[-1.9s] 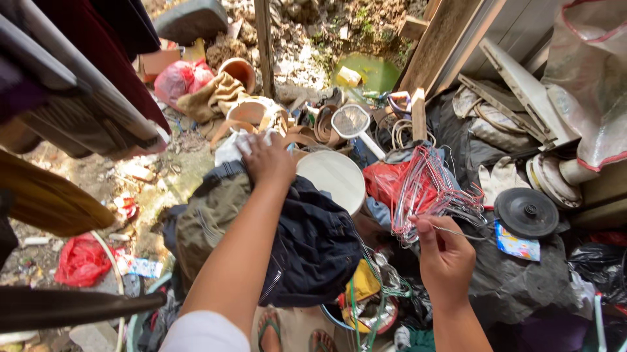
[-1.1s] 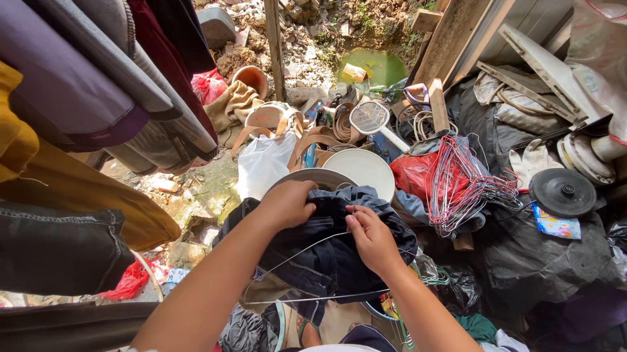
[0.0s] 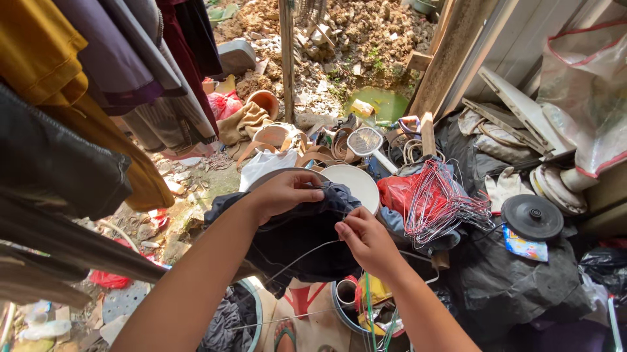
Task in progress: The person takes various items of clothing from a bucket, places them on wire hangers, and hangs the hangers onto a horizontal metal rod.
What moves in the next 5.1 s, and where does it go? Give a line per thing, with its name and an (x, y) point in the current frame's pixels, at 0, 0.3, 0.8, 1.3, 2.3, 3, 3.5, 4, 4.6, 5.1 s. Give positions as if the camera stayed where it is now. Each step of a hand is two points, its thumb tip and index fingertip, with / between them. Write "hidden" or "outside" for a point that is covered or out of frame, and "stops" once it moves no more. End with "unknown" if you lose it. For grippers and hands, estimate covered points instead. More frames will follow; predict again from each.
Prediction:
dark trousers with khaki pocket linings: (299, 240) (299, 257) (298, 276) (284, 276) (286, 276) (293, 272) (294, 273) (288, 263) (303, 266) (275, 248)
silver wire hanger: (328, 269) (299, 292) (325, 298) (306, 304) (309, 307) (315, 289) (312, 301) (322, 278) (315, 206) (307, 163)
left hand: (323, 196)/(324, 193) (326, 213)/(325, 207) (314, 237)/(303, 235) (296, 238)/(300, 257) (314, 239)/(322, 235) (289, 260)/(299, 233) (297, 260)/(301, 231) (210, 248)/(204, 233) (275, 265)/(259, 219) (216, 190)/(213, 173)
right hand: (340, 227)/(343, 236) (345, 241)/(342, 254) (328, 270)/(328, 259) (312, 285)/(317, 274) (318, 285)/(327, 272) (319, 252)/(329, 248) (324, 251)/(321, 225) (328, 221)/(329, 202) (322, 160)/(332, 142) (327, 203)/(328, 195)

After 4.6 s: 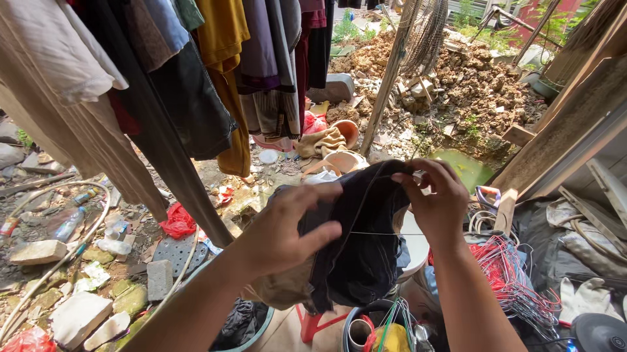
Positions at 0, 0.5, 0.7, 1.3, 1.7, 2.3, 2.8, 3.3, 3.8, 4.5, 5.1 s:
dark trousers with khaki pocket linings: (348, 249) (328, 229) (323, 221) (274, 124) (164, 35) (77, 85) (20, 25) outside outside (109, 96) (160, 159)
silver wire hanger: (377, 205) (383, 171) (337, 160) outside outside outside outside outside outside hidden hidden
left hand: (330, 234)/(331, 195) (305, 164)/(308, 151) (287, 146)/(292, 137) outside unknown
right hand: (396, 174)/(410, 162) (382, 219)/(384, 213) (377, 214)/(373, 205) outside outside outside outside outside outside (157, 183)/(189, 160) (206, 279)/(210, 270)

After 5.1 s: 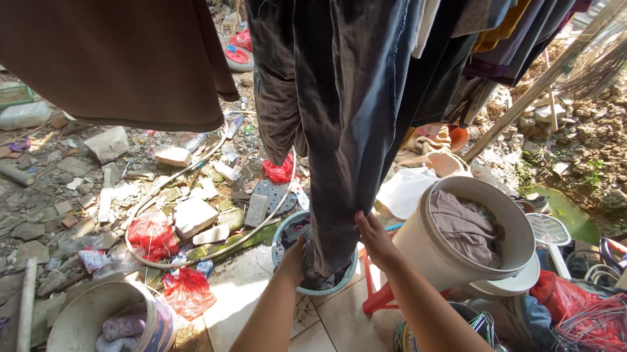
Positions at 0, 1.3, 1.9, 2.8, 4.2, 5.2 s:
dark trousers with khaki pocket linings: (338, 108) (317, 187) (327, 212) (311, 66) (320, 83) (305, 142)
left hand: (302, 234)/(318, 240) (272, 298)/(283, 292) (300, 307)/(299, 302) (258, 154)/(255, 149) (293, 232)/(302, 234) (252, 286)/(258, 283)
right hand: (356, 214)/(350, 209) (379, 305)/(368, 305) (397, 314)/(388, 315) (275, 175)/(279, 171) (318, 208)/(304, 224) (342, 280)/(338, 282)

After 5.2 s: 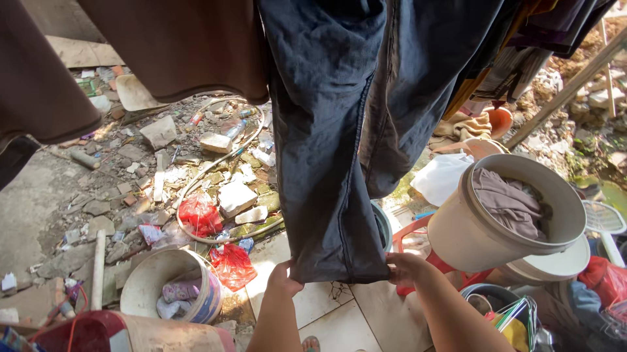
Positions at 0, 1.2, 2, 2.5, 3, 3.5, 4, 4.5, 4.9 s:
dark trousers with khaki pocket linings: (358, 108) (494, 91) stops
dusty pink shirt with dark collar: (506, 203) (506, 203) (516, 200) (511, 182) (517, 196) (522, 201) (537, 205) (572, 182) (583, 195)
left hand: (294, 256)/(299, 254) (364, 187)/(363, 190) (488, 201)/(485, 207) (525, 138)/(539, 139) (494, 158)/(492, 165) (523, 227)/(524, 206) (543, 154)/(536, 152) (550, 196)/(543, 177) (523, 195)/(530, 171)
right hand: (381, 256)/(376, 258) (470, 215)/(479, 209) (522, 231)/(512, 207) (510, 221)/(515, 193) (564, 201)/(590, 190) (560, 217)/(551, 214) (577, 215)/(579, 207) (626, 167)/(626, 151) outside

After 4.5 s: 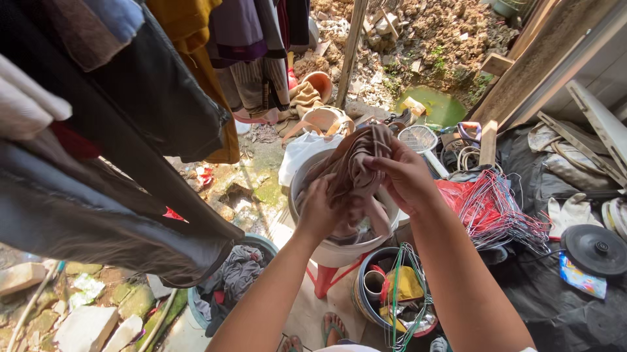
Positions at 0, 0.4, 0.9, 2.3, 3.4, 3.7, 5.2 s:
dusty pink shirt with dark collar: (353, 176) (363, 188) (352, 225) (389, 181) (379, 180) (371, 189) (346, 207)
dark wire hanger: hidden hidden hidden (409, 304) (403, 293) (410, 298) (444, 201)
left hand: (346, 197)/(334, 178) (329, 204)/(321, 177) (341, 193)/(342, 192) (430, 207)/(422, 210) (431, 211)/(421, 212) (399, 217)/(409, 194) (332, 140)/(314, 137)
right hand: (372, 158)/(368, 136) (393, 151)/(385, 133) (363, 198)/(383, 176) (418, 311)/(420, 317) (411, 292)/(419, 289) (416, 300)/(416, 297) (459, 191)/(452, 193)

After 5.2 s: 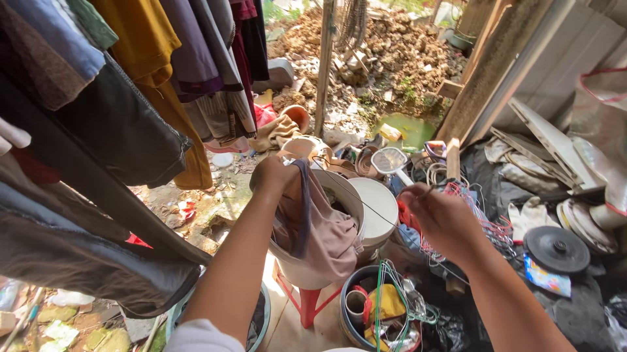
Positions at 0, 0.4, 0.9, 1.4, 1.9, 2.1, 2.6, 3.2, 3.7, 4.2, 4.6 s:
dusty pink shirt with dark collar: (318, 225) (330, 213) (320, 187) (295, 155) (276, 126) (198, 85) outside outside outside outside outside
dark wire hanger: (397, 210) (376, 193) (393, 151) (323, 83) outside outside hidden hidden hidden outside outside
left hand: (299, 164)/(284, 162) (336, 131)/(322, 123) (344, 111)/(348, 108) (240, 47)/(249, 37) outside outside unknown
right hand: (407, 200)/(403, 202) (376, 185)/(371, 180) (410, 139)/(360, 139) (392, 121)/(389, 114) outside outside outside unknown

